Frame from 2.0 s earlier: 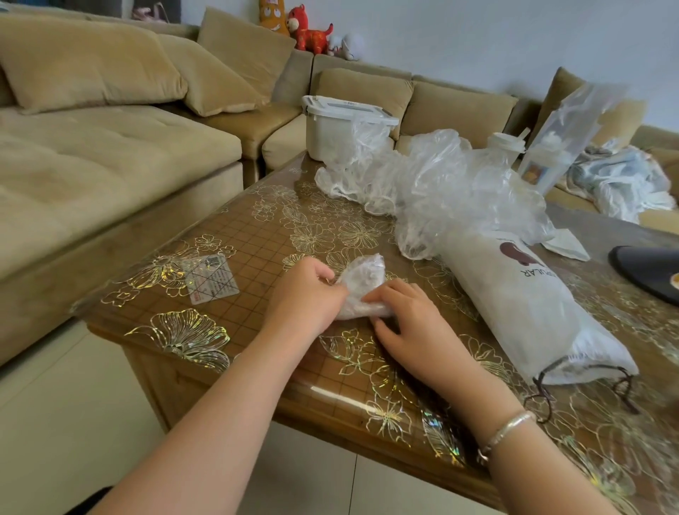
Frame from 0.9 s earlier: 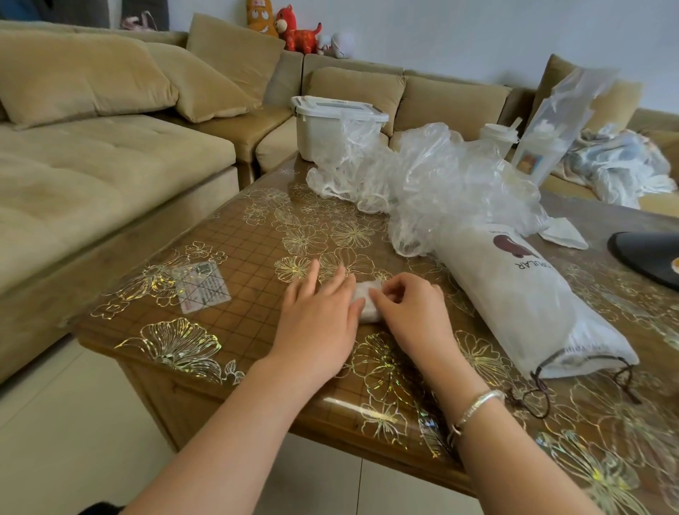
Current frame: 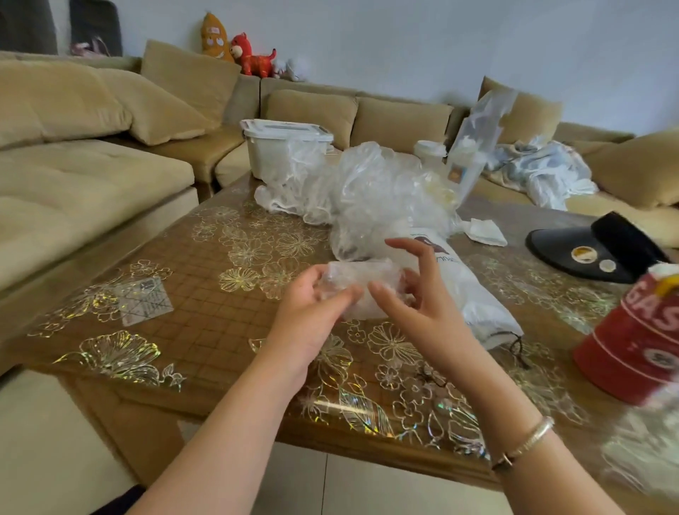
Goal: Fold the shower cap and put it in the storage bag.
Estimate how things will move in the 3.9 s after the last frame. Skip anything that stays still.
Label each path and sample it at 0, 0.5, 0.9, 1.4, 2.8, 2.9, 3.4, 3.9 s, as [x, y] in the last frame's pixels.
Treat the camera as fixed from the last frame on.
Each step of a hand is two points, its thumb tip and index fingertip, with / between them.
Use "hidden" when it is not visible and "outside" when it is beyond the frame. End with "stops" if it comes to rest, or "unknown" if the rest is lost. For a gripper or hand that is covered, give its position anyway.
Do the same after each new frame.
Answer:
clear plastic shower cap: [361, 287] [546, 322] [471, 341] hidden hidden hidden hidden hidden
white drawstring storage bag with bear print: [462, 285] [439, 284] stops
left hand: [365, 281]/[352, 265] [475, 333]/[455, 308] [461, 316]/[460, 316] [442, 316]/[444, 318] [308, 248]/[319, 246] [299, 250]/[308, 246] [262, 241]/[272, 231] [275, 246]/[285, 235]
right hand: [371, 285]/[384, 245] [543, 321]/[544, 318] [485, 347]/[455, 325] [433, 338]/[420, 345] [369, 241]/[360, 225] [358, 236]/[353, 221] [347, 193]/[355, 179] [352, 190]/[355, 182]

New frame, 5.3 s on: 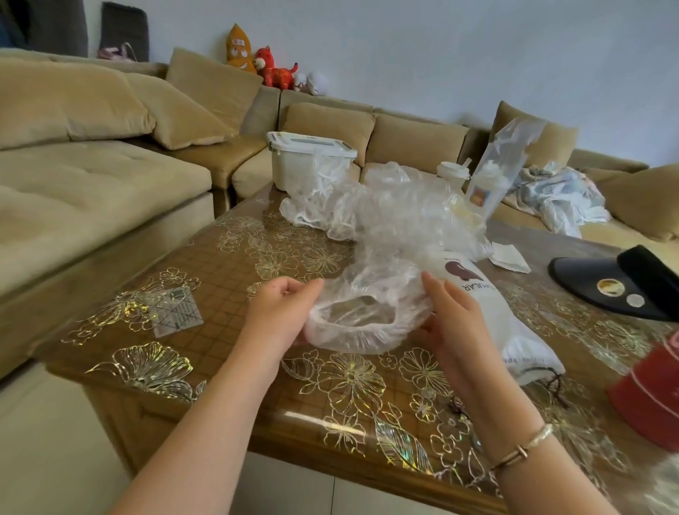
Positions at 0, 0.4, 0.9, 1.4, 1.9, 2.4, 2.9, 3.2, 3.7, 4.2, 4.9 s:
clear plastic shower cap: [368, 306] [384, 342] [349, 305] [352, 344] [367, 319] [342, 344] [347, 344] [344, 327] [336, 328] [353, 319] [314, 301]
left hand: [324, 277]/[316, 294] [369, 317]/[367, 307] [320, 262]/[325, 291] [346, 276]/[352, 300] [336, 317]/[330, 314] [297, 310]/[288, 284] [327, 361]/[320, 319] [340, 372]/[316, 333] [291, 297]/[281, 314] [333, 287]/[319, 264] [315, 290]/[294, 272]
right hand: [421, 276]/[403, 289] [403, 268]/[394, 290] [380, 303]/[370, 304] [404, 280]/[383, 288] [407, 279]/[408, 290] [400, 333]/[407, 318] [382, 378]/[372, 343] [390, 324]/[389, 345] [379, 309]/[394, 320] [374, 299]/[389, 308] [349, 321]/[357, 265]

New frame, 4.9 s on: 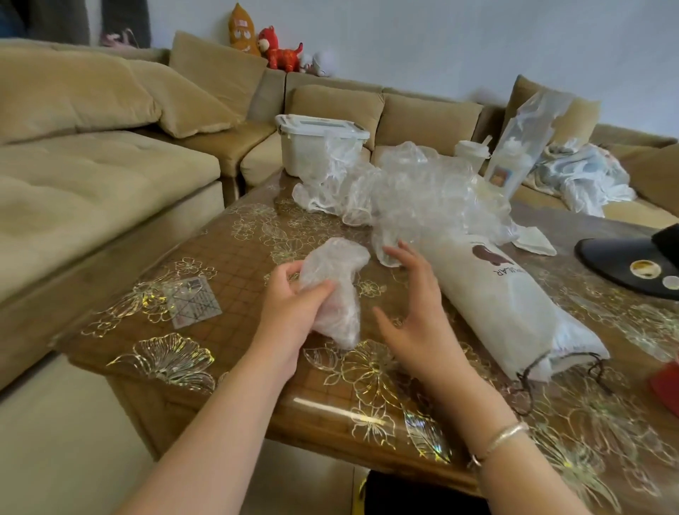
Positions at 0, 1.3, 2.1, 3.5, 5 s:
clear plastic shower cap: [334, 289] [338, 285] [335, 285] [580, 311] hidden
white drawstring storage bag with bear print: [509, 301] [509, 301] [509, 301] [483, 287] [476, 295]
left hand: [335, 277]/[312, 259] [328, 289]/[327, 278] [318, 271]/[318, 271] [533, 319]/[494, 308] [504, 352]/[509, 340]
right hand: [370, 309]/[379, 250] [344, 286]/[365, 275] [346, 310]/[341, 306] [578, 319]/[607, 307] [598, 362]/[571, 350]

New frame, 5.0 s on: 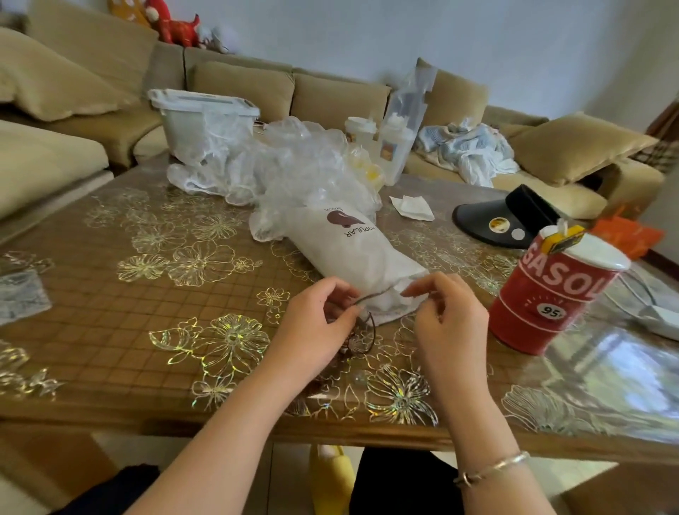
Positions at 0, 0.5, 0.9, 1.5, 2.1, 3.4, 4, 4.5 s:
clear plastic shower cap: [273, 219] [273, 219] [266, 208] [203, 239] [211, 279] [220, 267] [215, 288] [212, 293]
white drawstring storage bag with bear print: [355, 260] [378, 262] stops
left hand: [357, 306]/[361, 295] [215, 263]/[224, 258] [171, 245]/[181, 240] [182, 231]/[160, 216] [173, 236]/[178, 235] [129, 238]/[142, 251] [149, 274]/[122, 257] [208, 301]/[198, 257]
right hand: [432, 302]/[407, 295] [276, 228]/[258, 229] [248, 242]/[252, 249] [224, 233]/[222, 221] [216, 265]/[212, 272] [284, 234]/[270, 253] [264, 263]/[268, 238] [234, 302]/[236, 262]

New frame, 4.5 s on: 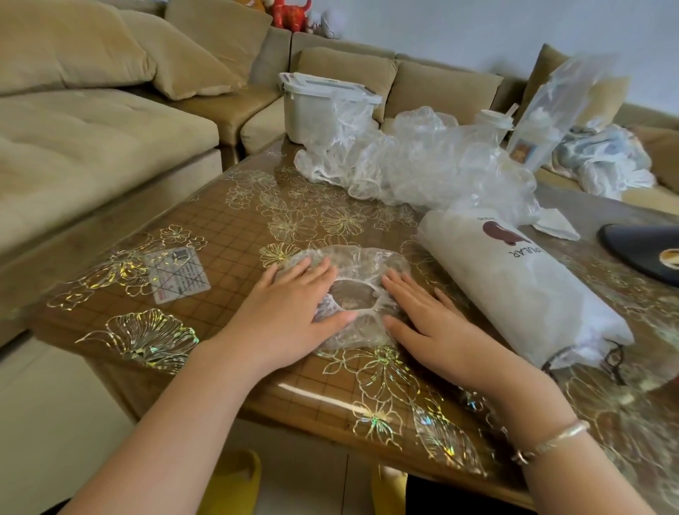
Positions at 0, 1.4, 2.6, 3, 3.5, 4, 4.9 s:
clear plastic shower cap: [350, 295] [351, 283] [336, 278] [332, 279] [329, 269] [327, 264] [326, 264]
left hand: [358, 308]/[341, 255] [310, 256]/[293, 252] [326, 249]/[319, 221] [320, 271]/[307, 209] [322, 275]/[330, 278] [316, 264]/[310, 248] [295, 271]/[326, 264]
right hand: [379, 312]/[378, 266] [392, 265]/[409, 269] [385, 276]/[391, 218] [355, 318]/[355, 306] [344, 281]/[348, 302] [339, 273]/[355, 261] [335, 297]/[322, 267]

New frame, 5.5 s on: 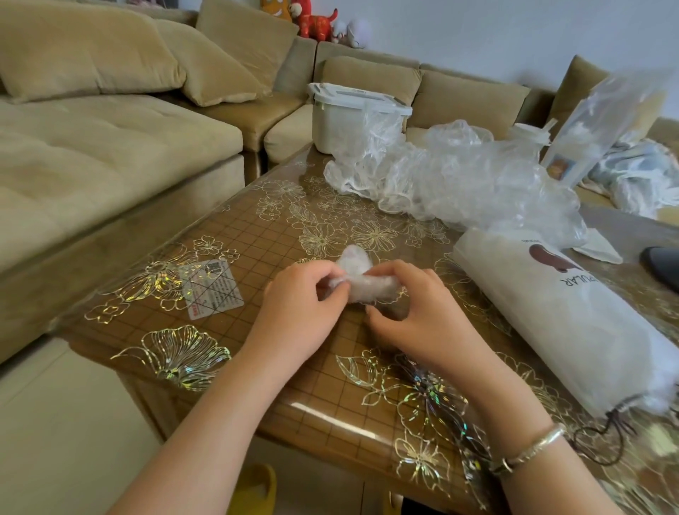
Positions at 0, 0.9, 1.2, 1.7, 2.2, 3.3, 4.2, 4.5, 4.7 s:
clear plastic shower cap: [362, 278] [370, 302] [369, 304] [464, 298] outside hidden hidden hidden hidden
white drawstring storage bag with bear print: [571, 316] [571, 316] [571, 316] [571, 316] [542, 300] [524, 297] [527, 290] [527, 294] [535, 295]
left hand: [346, 281]/[353, 284] [368, 295]/[359, 259] [366, 288]/[354, 254] [456, 288]/[450, 263] outside/[632, 376] [602, 382]/[599, 380] [613, 393]/[622, 400] [621, 394]/[625, 397] [654, 380]/[630, 381]
right hand: [367, 306]/[362, 279] [376, 291]/[385, 276] [374, 293]/[380, 296] [484, 294]/[514, 258] outside [604, 384]/[569, 379] [609, 382]/[597, 381] [659, 422]/[605, 375] outside

